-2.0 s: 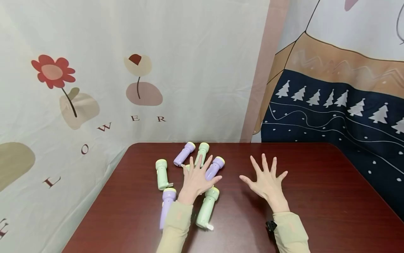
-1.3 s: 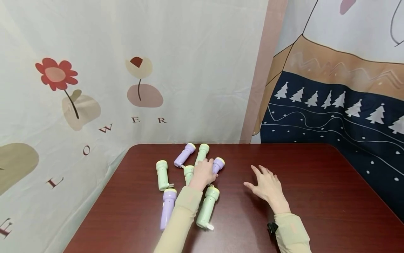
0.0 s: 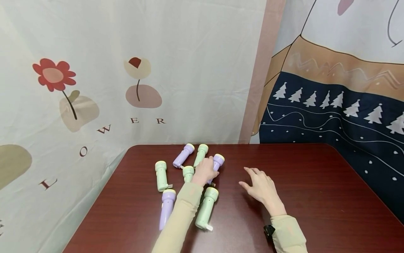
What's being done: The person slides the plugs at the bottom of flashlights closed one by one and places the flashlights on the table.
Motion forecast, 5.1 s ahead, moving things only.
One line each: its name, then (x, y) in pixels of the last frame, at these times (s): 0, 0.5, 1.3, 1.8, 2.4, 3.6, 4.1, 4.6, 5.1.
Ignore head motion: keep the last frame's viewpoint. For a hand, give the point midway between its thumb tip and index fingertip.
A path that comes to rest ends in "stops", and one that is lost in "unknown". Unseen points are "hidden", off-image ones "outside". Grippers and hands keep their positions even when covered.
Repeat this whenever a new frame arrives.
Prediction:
purple flashlight: (215, 167) (220, 164) (226, 163) (227, 163) (229, 165) stops
left hand: (210, 168) (215, 162) (222, 159) (223, 160) (224, 163) stops
right hand: (237, 175) (231, 176) (226, 179) (227, 178) (229, 180) stops

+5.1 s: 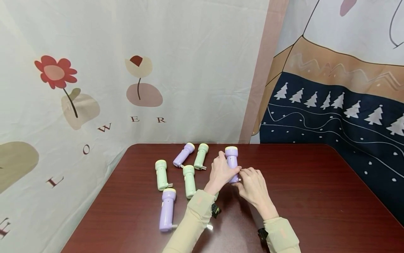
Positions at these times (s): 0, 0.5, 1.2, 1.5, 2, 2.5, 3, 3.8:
purple flashlight: (232, 164) (233, 164) (233, 165) (233, 165) (234, 165) (235, 166) (251, 171) (277, 180)
left hand: (227, 163) (228, 163) (228, 163) (229, 163) (229, 164) (230, 164) (245, 167) (271, 174)
right hand: (232, 179) (231, 179) (232, 180) (232, 180) (232, 180) (233, 180) (262, 176) (290, 178)

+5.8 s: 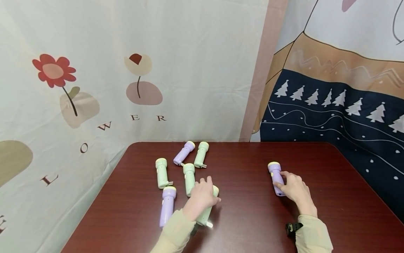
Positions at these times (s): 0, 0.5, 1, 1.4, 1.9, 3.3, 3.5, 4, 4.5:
green flashlight: (207, 206) (207, 205) (207, 206) (207, 206) (208, 204) (222, 176) (222, 174) (223, 172) (225, 171)
left hand: (209, 191) (204, 201) (203, 204) (203, 204) (204, 204) (217, 174) (217, 172) (217, 169) (220, 168)
right hand: (273, 179) (273, 180) (273, 179) (273, 180) (272, 179) (256, 173) (250, 174) (235, 181) (229, 184)

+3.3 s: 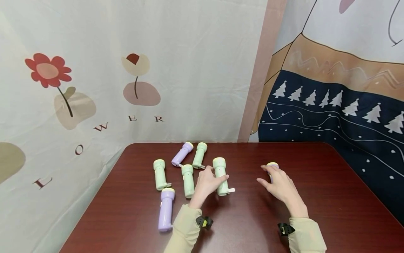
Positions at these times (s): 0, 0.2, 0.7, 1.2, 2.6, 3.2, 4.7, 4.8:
left hand: (216, 175) (216, 173) (216, 170) (219, 169) stops
right hand: (255, 173) (249, 174) (234, 182) (228, 185) stops

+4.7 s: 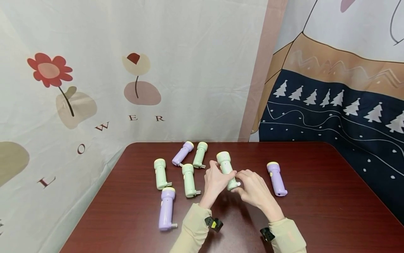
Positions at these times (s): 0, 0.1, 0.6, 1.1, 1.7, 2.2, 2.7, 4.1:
green flashlight: (227, 171) (227, 171) (228, 171) (228, 171) (228, 171) (229, 172) (231, 174) (260, 178)
left hand: (222, 169) (222, 169) (222, 169) (223, 170) (222, 169) (224, 169) (226, 172) (254, 173)
right hand: (229, 185) (229, 186) (228, 186) (228, 186) (226, 184) (235, 182) (260, 175) (270, 179)

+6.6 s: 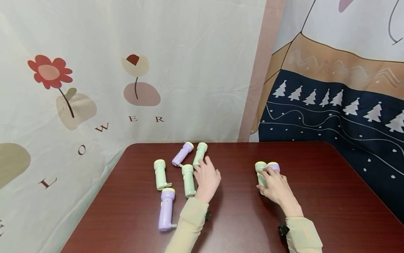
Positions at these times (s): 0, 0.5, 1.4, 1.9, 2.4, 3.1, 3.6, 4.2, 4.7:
green flashlight: (189, 181) (189, 181) (189, 181) (190, 181) (194, 179) (198, 178) (206, 175) (215, 173) (220, 173)
left hand: (207, 165) (184, 170) (182, 176) (184, 178) (188, 176) (193, 174) (200, 172) (209, 170) (213, 168)
right hand: (254, 179) (254, 181) (254, 182) (254, 181) (253, 180) (249, 180) (242, 181) (231, 184) (224, 185)

